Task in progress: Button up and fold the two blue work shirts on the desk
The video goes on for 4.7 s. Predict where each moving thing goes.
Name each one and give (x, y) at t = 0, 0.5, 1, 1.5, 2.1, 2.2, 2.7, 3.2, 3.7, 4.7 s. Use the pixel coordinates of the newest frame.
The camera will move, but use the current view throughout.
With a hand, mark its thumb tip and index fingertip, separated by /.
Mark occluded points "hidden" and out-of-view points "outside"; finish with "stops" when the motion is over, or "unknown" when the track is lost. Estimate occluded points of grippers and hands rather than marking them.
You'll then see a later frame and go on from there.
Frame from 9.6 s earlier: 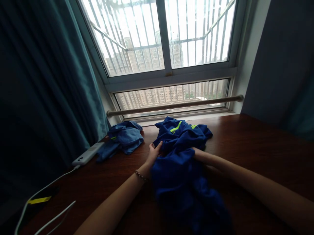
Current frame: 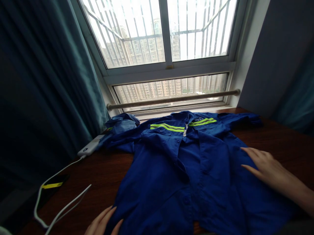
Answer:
dark blue work shirt with neon stripes: (192, 166) (193, 166) (195, 165) (188, 160) (187, 154) stops
right hand: (244, 165)/(242, 153) (268, 169)/(266, 166) unknown

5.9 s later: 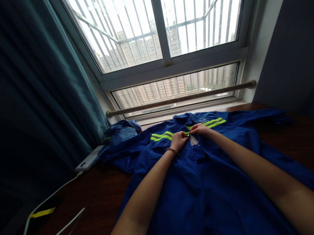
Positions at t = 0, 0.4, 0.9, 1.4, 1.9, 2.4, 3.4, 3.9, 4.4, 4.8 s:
left hand: (188, 138)/(186, 138) (182, 133)/(180, 133) (186, 134)/(185, 133) (186, 133)/(184, 132) (187, 129)/(184, 130) (186, 130)/(184, 131) (184, 128)/(184, 130) (183, 129)/(181, 130) (183, 129)/(181, 130) (185, 131)/(180, 130)
right hand: (189, 133)/(190, 132) (190, 131)/(187, 129) (187, 129)/(187, 127) (187, 130)/(185, 129) (187, 125)/(185, 124) (186, 128)/(185, 128) (186, 129)/(185, 128) (185, 131)/(183, 128) stops

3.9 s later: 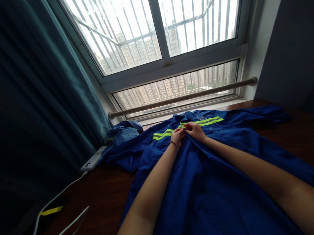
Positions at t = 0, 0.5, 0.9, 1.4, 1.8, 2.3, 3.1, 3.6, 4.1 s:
dark blue work shirt with neon stripes: (199, 165) (199, 165) (199, 165) (199, 165) (199, 169) (200, 169) stops
left hand: (184, 128)/(182, 129) (183, 128)/(182, 129) (185, 129)/(181, 129) (188, 130)/(183, 128) (187, 132)/(185, 128) (193, 143)/(190, 130) (199, 159)/(196, 155) (196, 160)/(191, 157) (196, 151)/(191, 150)
right hand: (186, 130)/(184, 127) (185, 130)/(184, 126) (185, 130)/(185, 127) (187, 128)/(188, 128) (195, 141)/(191, 136) (197, 138)/(197, 136) (196, 137)/(196, 138) (205, 151)/(206, 147) (193, 144)/(196, 142)

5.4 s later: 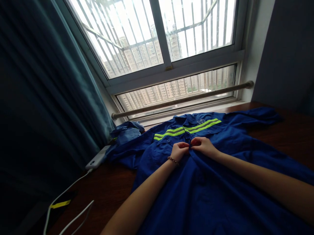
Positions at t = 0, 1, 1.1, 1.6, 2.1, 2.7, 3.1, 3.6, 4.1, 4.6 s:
dark blue work shirt with neon stripes: (198, 167) (199, 168) (199, 168) (200, 168) (199, 167) (200, 158) (201, 157) (202, 158) stops
left hand: (193, 148)/(190, 146) (188, 143)/(183, 145) (189, 143)/(183, 145) (192, 145)/(186, 145) (189, 154)/(192, 142) (187, 136)/(189, 131) (186, 135)/(187, 135) (195, 147)/(196, 145) (193, 155)/(193, 156) (200, 171)/(194, 166)
right hand: (191, 148)/(191, 145) (190, 146)/(189, 145) (190, 146)/(189, 145) (191, 144)/(192, 145) (189, 153)/(192, 145) (198, 140)/(194, 140) (194, 137)/(196, 136) stops

